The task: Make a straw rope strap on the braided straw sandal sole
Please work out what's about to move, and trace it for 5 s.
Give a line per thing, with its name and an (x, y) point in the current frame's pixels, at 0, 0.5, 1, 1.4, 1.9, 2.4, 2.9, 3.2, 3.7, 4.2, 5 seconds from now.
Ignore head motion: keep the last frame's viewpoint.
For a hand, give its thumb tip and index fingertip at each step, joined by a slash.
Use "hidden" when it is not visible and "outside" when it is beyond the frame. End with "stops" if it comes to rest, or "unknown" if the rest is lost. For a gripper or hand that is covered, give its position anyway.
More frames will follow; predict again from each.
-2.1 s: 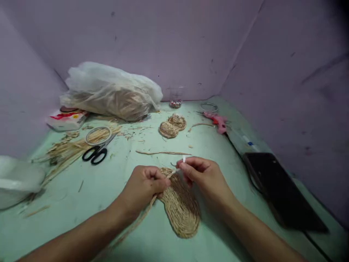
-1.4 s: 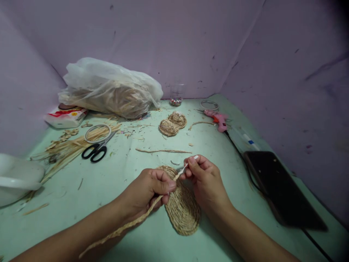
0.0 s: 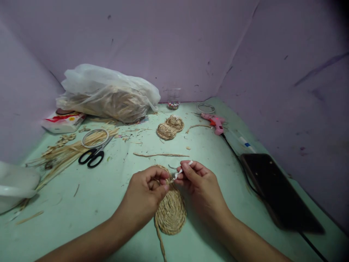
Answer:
white tape strip: (182, 170) (180, 173) (176, 175) (176, 176) (175, 177) (176, 176) (178, 175) (178, 176) (179, 176) (193, 168) (176, 174)
left hand: (173, 187)/(171, 181) (187, 196)/(174, 188) (178, 186)/(170, 188) (174, 183)/(168, 185) (175, 183)/(168, 182) (177, 181)/(169, 183) (171, 183)/(166, 171) (169, 181)/(169, 178) (167, 183)/(174, 182) (155, 177)/(158, 181) (168, 180)/(170, 184)
right hand: (181, 162)/(182, 167) (185, 165)/(185, 169) (182, 169)/(182, 170) (182, 168)/(181, 171) (180, 176)/(180, 176) (181, 168)/(183, 171) (185, 165)/(187, 172) (183, 167)/(184, 173) (180, 170)/(184, 176) (193, 162)/(195, 171) (181, 168)/(184, 175)

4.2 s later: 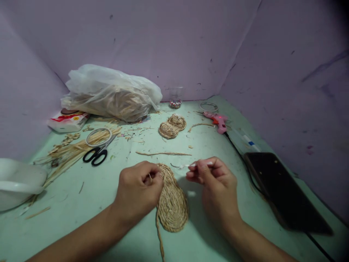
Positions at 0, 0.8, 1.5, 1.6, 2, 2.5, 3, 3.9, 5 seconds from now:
white tape strip: (195, 166) (178, 173) (172, 174) (171, 173) (173, 171) (188, 159) (168, 172) hidden (137, 163)
small white tape strip: hidden hidden hidden hidden hidden hidden (167, 190) (171, 177) (171, 185)
left hand: (157, 175)/(161, 179) (171, 178)/(172, 182) (171, 178)/(169, 185) (167, 177)/(168, 186) (168, 185)/(172, 192) (170, 180)/(168, 182) (175, 176)/(168, 183) (134, 150)/(133, 144) (162, 194)/(162, 203)
right hand: (195, 161)/(197, 170) (183, 166)/(186, 173) (175, 175)/(176, 180) (174, 177)/(173, 180) (174, 181)/(170, 182) (187, 170)/(184, 174) (174, 192)/(171, 198) (172, 177)/(176, 182) (180, 181)/(181, 186)

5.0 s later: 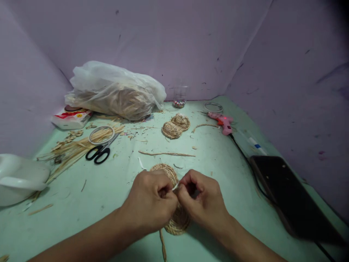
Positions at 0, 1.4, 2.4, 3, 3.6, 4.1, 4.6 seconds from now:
twisted straw rope: (162, 237) (162, 237) (154, 225) (155, 224) (155, 221) (144, 229) (130, 210)
small white tape strip: (176, 187) (169, 180) (128, 166) stops
left hand: (166, 195)/(166, 205) (162, 180)/(158, 190) (172, 177)/(170, 186) (184, 186)/(178, 192) (179, 179)/(175, 184) (171, 189)/(175, 196) (174, 185)/(170, 187)
right hand: (184, 182)/(185, 188) (196, 170)/(195, 176) (183, 169)/(183, 172) (183, 170)/(182, 173) (176, 180)/(171, 186) (180, 188)/(177, 191) (182, 185)/(172, 175)

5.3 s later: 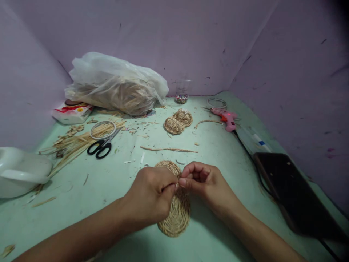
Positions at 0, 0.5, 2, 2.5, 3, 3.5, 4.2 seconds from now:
twisted straw rope: (178, 186) (179, 184) (174, 167) (162, 150) (176, 164) (151, 157) (130, 202)
left hand: (175, 185)/(179, 195) (177, 184)/(184, 192) (186, 179)/(181, 186) (174, 183)/(186, 183) (185, 180)/(184, 171) (179, 173)/(177, 175) (178, 195)/(171, 204)
right hand: (177, 181)/(180, 179) (177, 180)/(190, 195) (186, 177)/(183, 182) (179, 176)/(188, 184) (182, 192)/(194, 192) (185, 165)/(182, 169) (174, 182)/(193, 202)

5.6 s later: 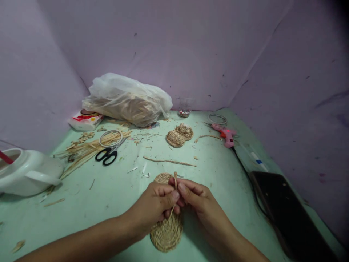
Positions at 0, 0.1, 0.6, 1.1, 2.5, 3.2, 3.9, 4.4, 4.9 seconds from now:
twisted straw rope: (173, 207) (175, 188) (188, 215) (194, 212) (190, 232) (190, 216) (188, 227) (192, 246) (192, 247)
black-handled scissors: (110, 152) (110, 152) (108, 154) (114, 144) (178, 203) (109, 145) (99, 153) stops
left hand: (183, 192)/(180, 209) (187, 199)/(182, 217) (105, 158)/(104, 158) (111, 150)/(116, 144) (175, 223)/(181, 222) (109, 151)/(103, 152) (179, 194)/(177, 203) (162, 171)/(155, 185) (162, 167)/(152, 181)
right hand: (176, 183)/(168, 186) (175, 185)/(169, 191) (180, 182)/(177, 187) (185, 177)/(182, 175) (181, 189)/(182, 194) (178, 182)/(174, 180) (172, 196)/(162, 179) (171, 195)/(168, 205) (168, 193)/(172, 203)

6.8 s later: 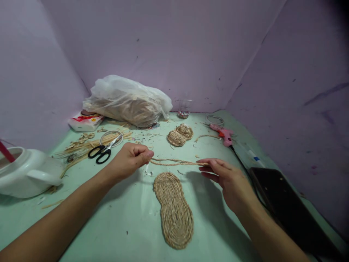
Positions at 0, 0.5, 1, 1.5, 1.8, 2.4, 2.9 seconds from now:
twisted straw rope: (177, 164) (189, 205) (183, 181) (154, 178) (168, 215) (160, 184) (160, 206)
left hand: (154, 154)/(142, 165) (159, 163)/(146, 174) (157, 155)/(150, 165) (146, 151)/(141, 157) (163, 171)/(158, 179) (151, 158)/(150, 164) (156, 169)/(150, 181)
right hand: (207, 159)/(200, 162) (225, 155)/(218, 159) (190, 183)/(186, 194) (187, 180)/(191, 194) (180, 194)/(181, 195) (190, 184)/(186, 180) (196, 183)/(192, 179)

